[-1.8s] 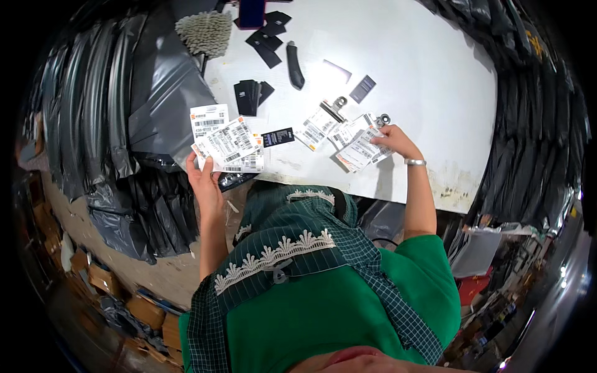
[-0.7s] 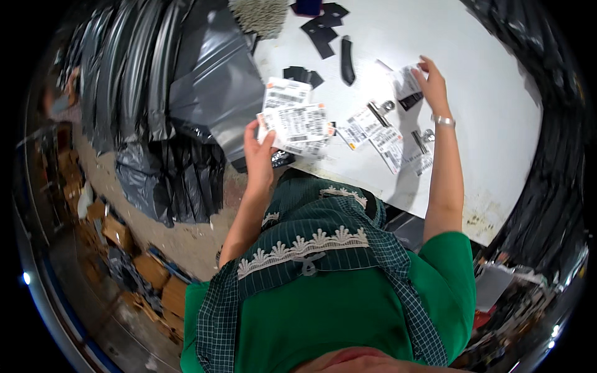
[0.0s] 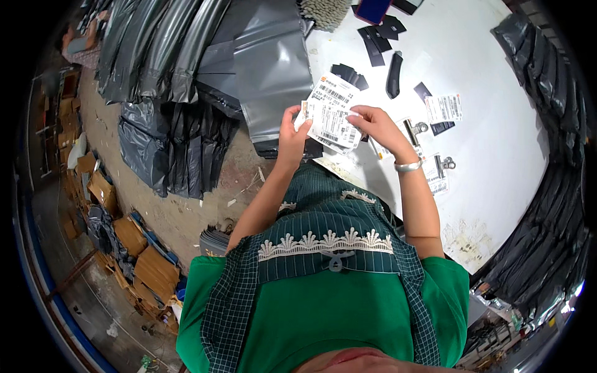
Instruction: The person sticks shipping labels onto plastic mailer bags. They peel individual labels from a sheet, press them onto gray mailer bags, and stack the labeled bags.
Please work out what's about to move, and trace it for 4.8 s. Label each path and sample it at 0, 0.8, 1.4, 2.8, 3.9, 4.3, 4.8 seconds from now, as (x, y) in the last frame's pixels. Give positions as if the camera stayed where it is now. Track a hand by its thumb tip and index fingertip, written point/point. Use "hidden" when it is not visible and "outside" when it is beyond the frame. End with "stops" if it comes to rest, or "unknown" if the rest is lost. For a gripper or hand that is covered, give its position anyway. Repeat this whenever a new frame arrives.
thick stack of shipping labels: (331, 116) (266, 87) (315, 91) (440, 68) stops
metal clip with labels: (409, 137) (409, 137) (409, 137) (409, 137) (398, 140) (486, 147) (499, 162)
left hand: (310, 121)/(304, 108) (262, 92)/(259, 82) (304, 97)/(298, 86) (325, 156)/(330, 144) (328, 166)/(335, 155) (321, 166)/(327, 154) (336, 165)/(341, 153)
right hand: (349, 120)/(348, 118) (287, 85)/(281, 80) (327, 98)/(335, 98) (467, 157)/(467, 155) (410, 129)/(418, 130) (496, 165)/(498, 163) (446, 162)/(447, 162)

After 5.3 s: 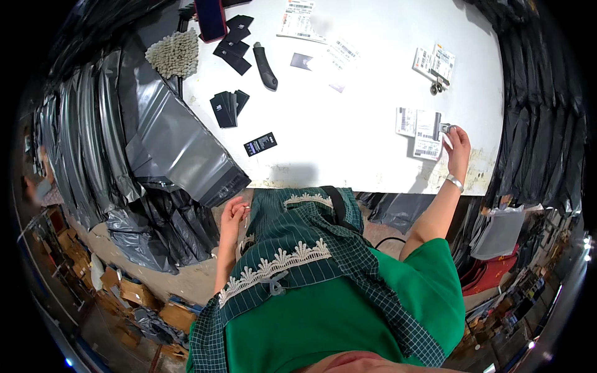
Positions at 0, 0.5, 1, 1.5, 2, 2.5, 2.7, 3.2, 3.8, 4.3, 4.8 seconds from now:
metal clip with labels: (422, 131) (211, 213) (146, 269) (72, 224) (52, 193) hidden hidden hidden hidden hidden hidden
empty gray mailer bags: (177, 140) (177, 140) (177, 140) (177, 140) (177, 140) (177, 140) (177, 140) (177, 140) (164, 130) (136, 85) (135, 92)
left hand: (242, 207)/(241, 198) (223, 204)/(223, 193) (158, 272)/(158, 263) (160, 284)/(159, 281) (156, 278)/(157, 276) (147, 262)/(146, 256) (147, 251)/(147, 245) (186, 215)/(188, 201) (176, 190)/(183, 183) (159, 109)/(145, 97) (164, 121)/(151, 108)
right hand: (453, 129)/(453, 127) (215, 171)/(204, 151) (139, 250)/(143, 249) (63, 207)/(65, 206) (66, 203)/(68, 202) (90, 229)/(93, 227) (149, 237)/(152, 237) (204, 241)/(205, 236) (260, 163)/(257, 163) (256, 148)/(253, 146) (313, 61)/(315, 59)

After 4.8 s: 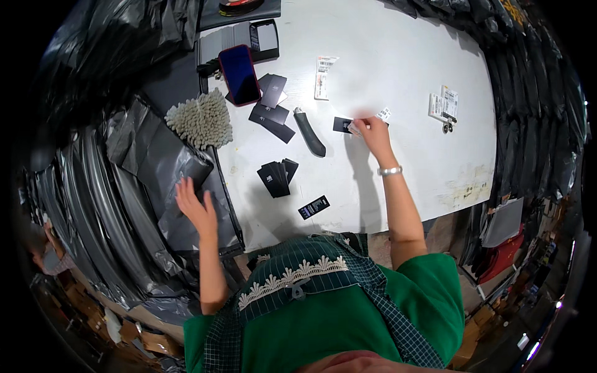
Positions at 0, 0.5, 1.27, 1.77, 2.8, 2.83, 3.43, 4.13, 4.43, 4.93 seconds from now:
small bunch of shipping labels: hidden hidden (281, 192) (239, 217) (397, 169) (399, 170) (294, 239) (337, 274) (361, 273) (227, 277)
left hand: (208, 191)/(190, 178) (260, 196)/(252, 177) (290, 201)/(285, 189) (255, 238)/(259, 222) (303, 223)/(304, 212) (300, 220)/(301, 209) (279, 235)/(285, 206) (343, 284)/(349, 280) (360, 286)/(362, 286) (243, 279)/(254, 269)
right hand: (356, 122)/(355, 118) (342, 92)/(342, 74) (289, 188)/(291, 186) (287, 240)/(281, 226) (403, 181)/(402, 186) (402, 180)/(401, 184) (310, 242)/(302, 237) (348, 285)/(343, 278) (366, 285)/(360, 283) (361, 222)/(357, 214)

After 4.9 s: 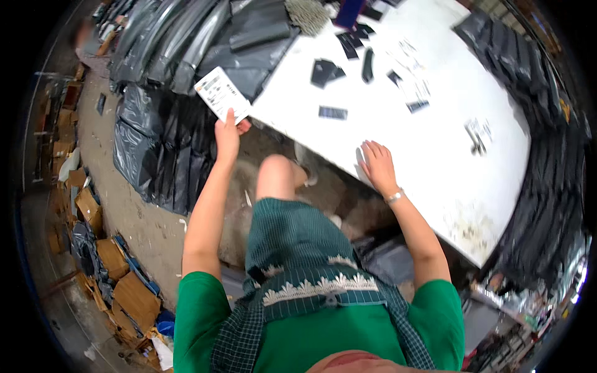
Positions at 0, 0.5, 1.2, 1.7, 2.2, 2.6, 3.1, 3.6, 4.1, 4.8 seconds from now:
small bunch of shipping labels: (223, 95) (273, 11) (252, 30) (255, 26) outside hidden hidden hidden hidden hidden
left hand: (231, 109)/(245, 117) (269, 17)/(263, 20) (252, 29)/(245, 32) (254, 27)/(248, 29) outside unknown
right hand: (363, 164)/(364, 149) (360, 175)/(358, 161) (435, 16)/(412, 24) (454, 23)/(426, 26) outside unknown

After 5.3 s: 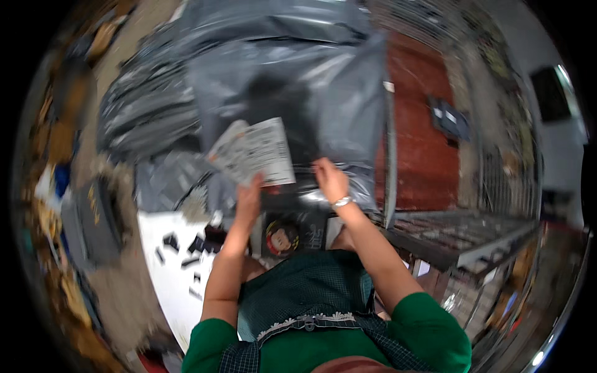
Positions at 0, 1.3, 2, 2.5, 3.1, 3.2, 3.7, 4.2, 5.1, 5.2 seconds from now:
small bunch of shipping labels: (254, 154) (301, 175) (297, 194) (295, 194) (287, 198) (286, 198) (222, 243) (156, 184) (172, 211) (216, 192)
white adhesive shipping label: hidden hidden (333, 175) (323, 175) (305, 179) (304, 179) (290, 146) (267, 93) (374, 272) (412, 341)
filled gray mailer bag: (289, 103) (289, 103) (289, 103) (289, 103) (289, 103) (289, 103) (289, 103) (289, 103) (422, 244) (455, 331)
white label backing paper: hidden hidden hidden hidden hidden hidden (209, 221) (114, 177) (163, 279) (163, 279)
left hand: (261, 174)/(270, 174) (282, 180)/(274, 163) (301, 200)/(301, 197) (301, 204)/(301, 199) (294, 208)/(294, 203) (294, 209)/(292, 205) (214, 256)/(214, 252) (140, 197)/(130, 180) (168, 218)/(150, 199) (210, 200)/(192, 173)
right hand: (318, 167)/(319, 166) (317, 199)/(317, 195) (330, 190)/(327, 188) (313, 210)/(316, 199) (305, 208)/(303, 203) (304, 209)/(303, 204) (336, 133)/(325, 134) (245, 133)/(241, 103) outside/(485, 365) outside

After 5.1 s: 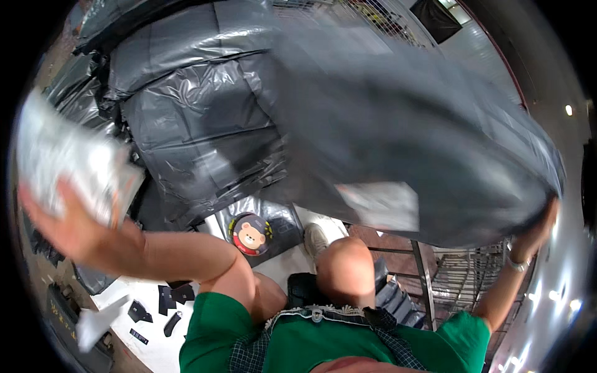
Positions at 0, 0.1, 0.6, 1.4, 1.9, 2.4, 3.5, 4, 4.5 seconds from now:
small bunch of shipping labels: (79, 163) (145, 95) (270, 72) (273, 124) (274, 113) (311, 99) (80, 145) (60, 189) hidden
white adhesive shipping label: (381, 205) (462, 253) hidden hidden hidden hidden hidden hidden hidden
white adhesive shipping label: hidden hidden hidden (316, 53) (301, 55) (337, 67) (142, 128) (176, 142) hidden
filled gray mailer bag: (410, 140) (494, 208) hidden hidden hidden hidden hidden hidden hidden
left hand: (71, 167)/(51, 148) (136, 111)/(112, 76) (276, 86)/(227, 17) (282, 109)/(283, 103) (284, 99)/(283, 96) (310, 86)/(309, 84) (55, 161)/(52, 143) (34, 179)/(36, 163) unknown
right hand: (555, 202)/(552, 189) (565, 249)/(567, 241) (349, 109)/(350, 91) (330, 79)/(323, 84) (317, 82)/(325, 64) (338, 71)/(331, 67) (326, 38)/(324, 40) (192, 120)/(183, 104) unknown

